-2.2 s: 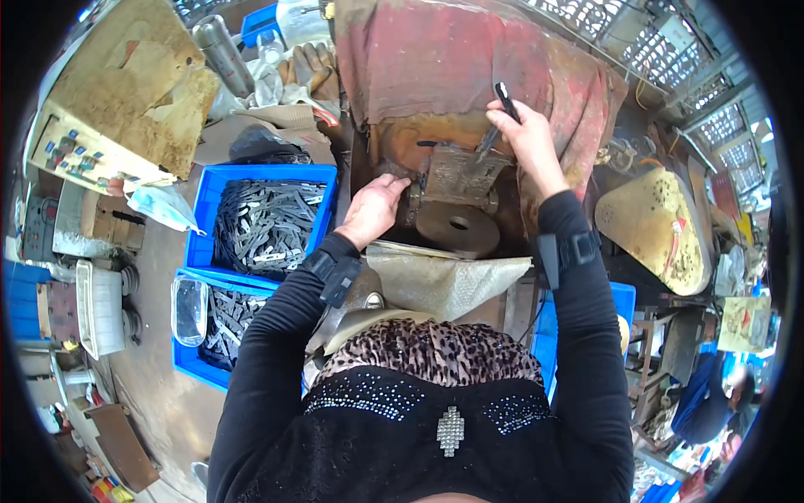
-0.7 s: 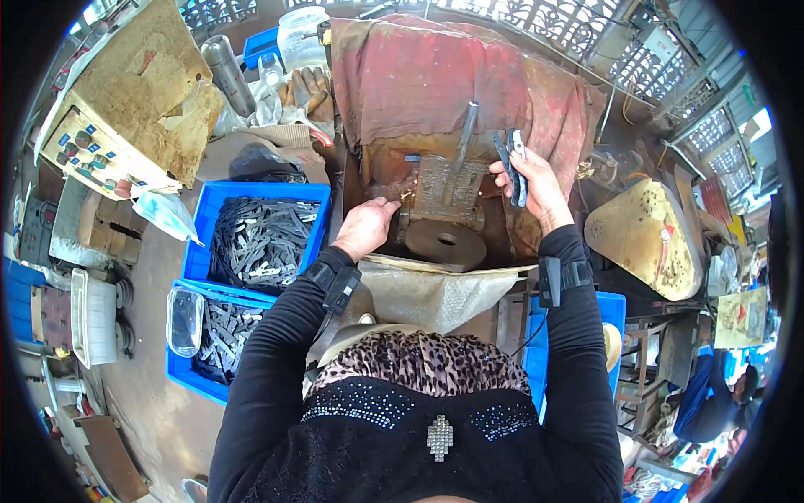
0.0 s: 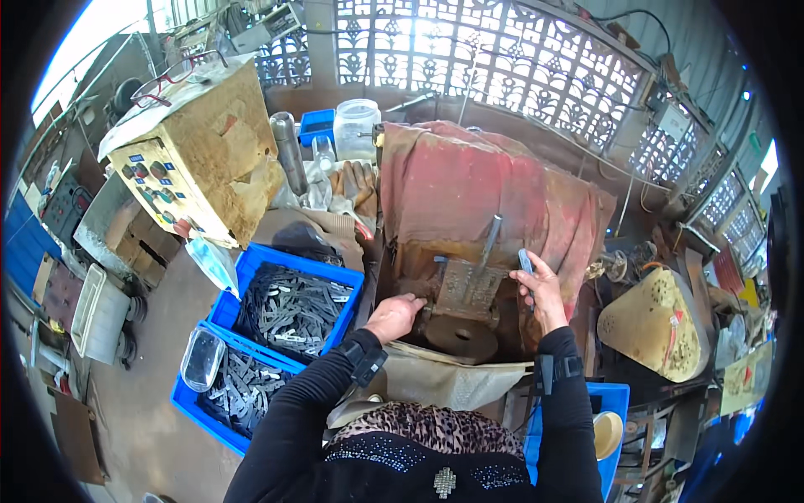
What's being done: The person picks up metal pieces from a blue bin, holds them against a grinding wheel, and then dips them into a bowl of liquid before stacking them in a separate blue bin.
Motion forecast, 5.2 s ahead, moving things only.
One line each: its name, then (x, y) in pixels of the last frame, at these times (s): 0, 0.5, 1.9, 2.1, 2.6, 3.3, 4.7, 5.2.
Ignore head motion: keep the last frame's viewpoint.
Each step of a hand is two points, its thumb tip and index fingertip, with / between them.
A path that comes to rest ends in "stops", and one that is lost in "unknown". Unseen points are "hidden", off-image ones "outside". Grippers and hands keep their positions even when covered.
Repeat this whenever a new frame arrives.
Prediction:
bunch of dark metal strips: (526, 267) (518, 279) (459, 307) (461, 304) (503, 268) (501, 315) (500, 310) (496, 309)
left hand: (411, 314)/(422, 302) (410, 315)/(421, 307) (456, 308)/(460, 309) (450, 310)/(461, 308) (286, 313)/(290, 307) (310, 309)/(311, 318) (250, 372)/(251, 371) (273, 393)/(273, 388)
right hand: (523, 270)/(523, 258) (518, 278)/(515, 274) (471, 310)/(464, 297) (465, 311)/(460, 296) (496, 276)/(498, 281) (493, 327)/(491, 320) (494, 323)/(489, 312) (492, 323)/(487, 312)

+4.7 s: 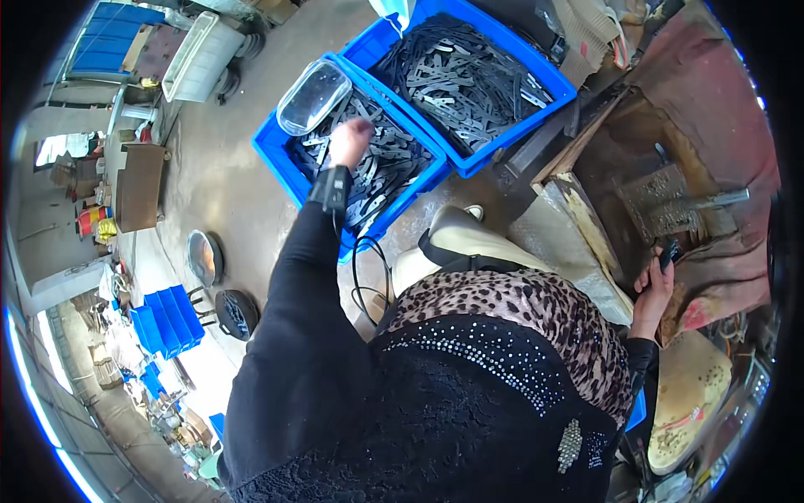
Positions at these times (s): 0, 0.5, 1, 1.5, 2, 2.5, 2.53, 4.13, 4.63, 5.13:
bunch of dark metal strips: (667, 255) (666, 251) (664, 248) (658, 246) (637, 241) (713, 239) (722, 235) (735, 173) stops
flat dark metal strip: hidden hidden (350, 125) (557, 93) (620, 152) (617, 181) (617, 180) (613, 187) stops
left hand: (368, 127)/(370, 126) (384, 161)/(388, 155) (341, 116)/(351, 117) (557, 95)/(562, 88) (599, 165)/(635, 157) (601, 184)/(615, 191) (600, 185)/(614, 192) (597, 192)/(607, 193) stops
right hand: (655, 261)/(658, 246) (653, 259)/(656, 243) (653, 256)/(655, 241) (648, 252)/(649, 242) (625, 247)/(626, 248) (703, 232)/(706, 231) (711, 227)/(714, 227) (730, 172)/(732, 178) (730, 171)/(730, 177) unknown

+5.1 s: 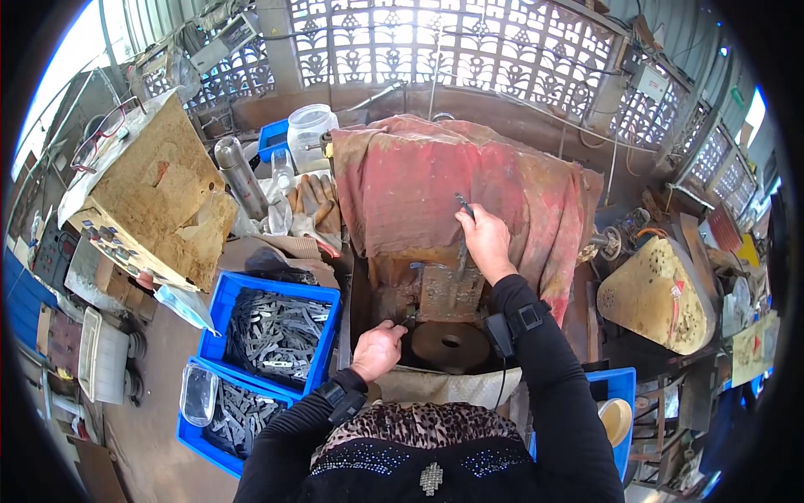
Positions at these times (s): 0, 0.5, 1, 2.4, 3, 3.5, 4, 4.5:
bunch of dark metal strips: (466, 207) (467, 207) (465, 206) (465, 199) (462, 397) (478, 390) (489, 332) (482, 390)
hinged metal clamp with lever handle: (451, 293) (451, 293) (452, 292) (452, 293) (456, 327) (458, 339) stops
flat dark metal strip: (403, 324) (405, 324) (404, 324) (398, 317) (421, 293) (434, 307) (456, 327) (429, 299)
left hand: (397, 340)/(404, 332) (397, 339)/(404, 331) (397, 340)/(404, 332) (391, 332)/(399, 325) (403, 309)/(409, 307) (410, 321)/(405, 323) (453, 346)/(451, 339) (403, 309)/(422, 288)

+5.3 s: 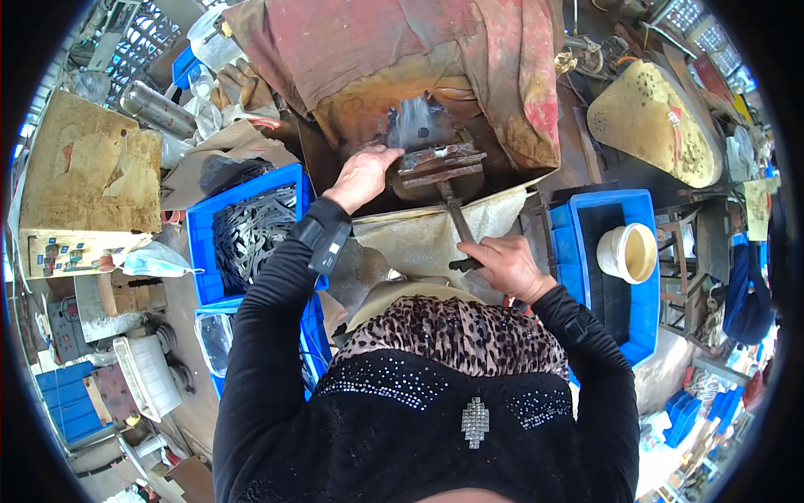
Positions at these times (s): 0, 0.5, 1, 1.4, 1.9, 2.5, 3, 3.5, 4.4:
bunch of dark metal strips: (467, 263) (439, 41) (432, 4) (463, 74) (493, 139) (503, 130) (489, 180) (558, 215) (610, 311)
hinged metal clamp with lever handle: (440, 165) (417, 127) (419, 119) stops
flat dark metal strip: hidden hidden hidden hidden hidden (265, 200) (454, 165) (538, 176) (493, 145)
left hand: (382, 169)/(400, 154) (369, 186)/(370, 177) (377, 183)/(378, 180) (324, 187)/(328, 172) (290, 217)/(293, 211) (267, 214)/(267, 208) (455, 185)/(460, 187) (536, 195)/(539, 195) (493, 158)/(491, 142)
right hand: (477, 266)/(464, 245) (423, 56)/(424, 49) (417, 20)/(422, 16) (460, 87)/(463, 89) (491, 154)/(488, 148) (494, 146)/(488, 138) (485, 200)/(475, 193) (563, 245)/(556, 243) (615, 322)/(610, 329)

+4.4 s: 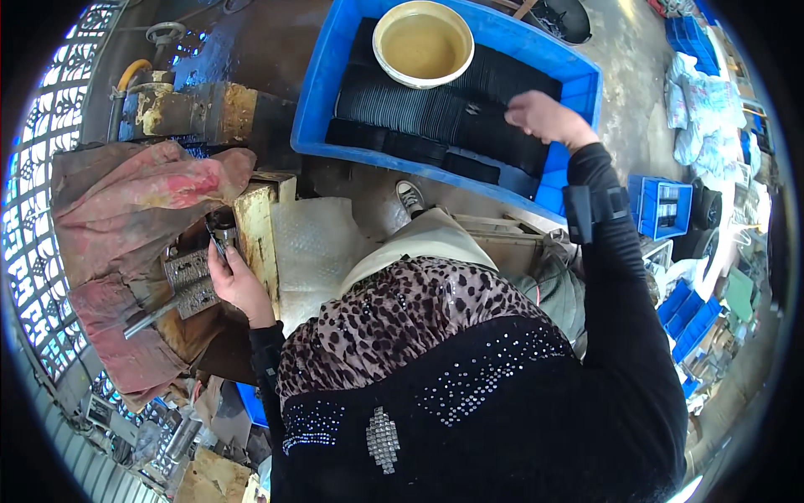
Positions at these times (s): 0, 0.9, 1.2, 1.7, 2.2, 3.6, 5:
bunch of dark metal strips: (492, 111) (477, 74) (469, 73) (480, 145) (472, 157) hidden hidden
flat dark metal strip: (217, 241) (222, 245) (223, 244) (223, 245) (224, 247) (223, 330) hidden
left hand: (228, 249)/(216, 239) (234, 246)/(218, 238) (233, 246)/(217, 238) (233, 248)/(216, 239) (232, 249)/(216, 239) (234, 339)/(213, 331) (253, 332)/(242, 323)
right hand: (512, 113)/(518, 122) (488, 88)/(488, 90) (483, 95)/(489, 91) (494, 149)/(497, 145) (488, 164)/(480, 151) (187, 233)/(178, 215) (134, 311)/(136, 296)

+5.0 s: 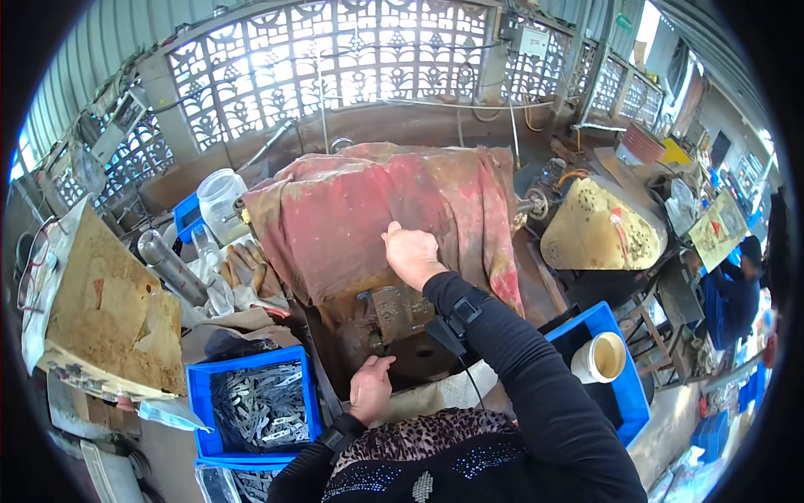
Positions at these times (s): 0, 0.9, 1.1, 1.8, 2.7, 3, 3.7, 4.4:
hinged metal clamp with lever handle: (402, 311) (405, 310) (409, 322) (428, 343) stops
cream plastic bowl: (601, 358) (601, 358) (601, 358) (601, 358) (601, 358) (597, 358) (608, 383) (615, 412)
flat dark metal strip: hidden hidden hidden (351, 332) (362, 326) (354, 331) (372, 336) (400, 333)
left hand: (384, 372)/(392, 359) (371, 364)/(379, 350) (358, 354)/(365, 337) (377, 343)/(372, 346) (363, 355)/(367, 329) (351, 349)/(348, 333) (363, 352)/(365, 338) (377, 339)/(394, 330)
right hand: (383, 236)/(396, 239) (391, 244)/(403, 239) (415, 294)/(426, 286) (454, 422)/(461, 411) (582, 333)/(583, 332) (608, 374)/(599, 383) (614, 402)/(609, 403) (621, 428)/(612, 428)

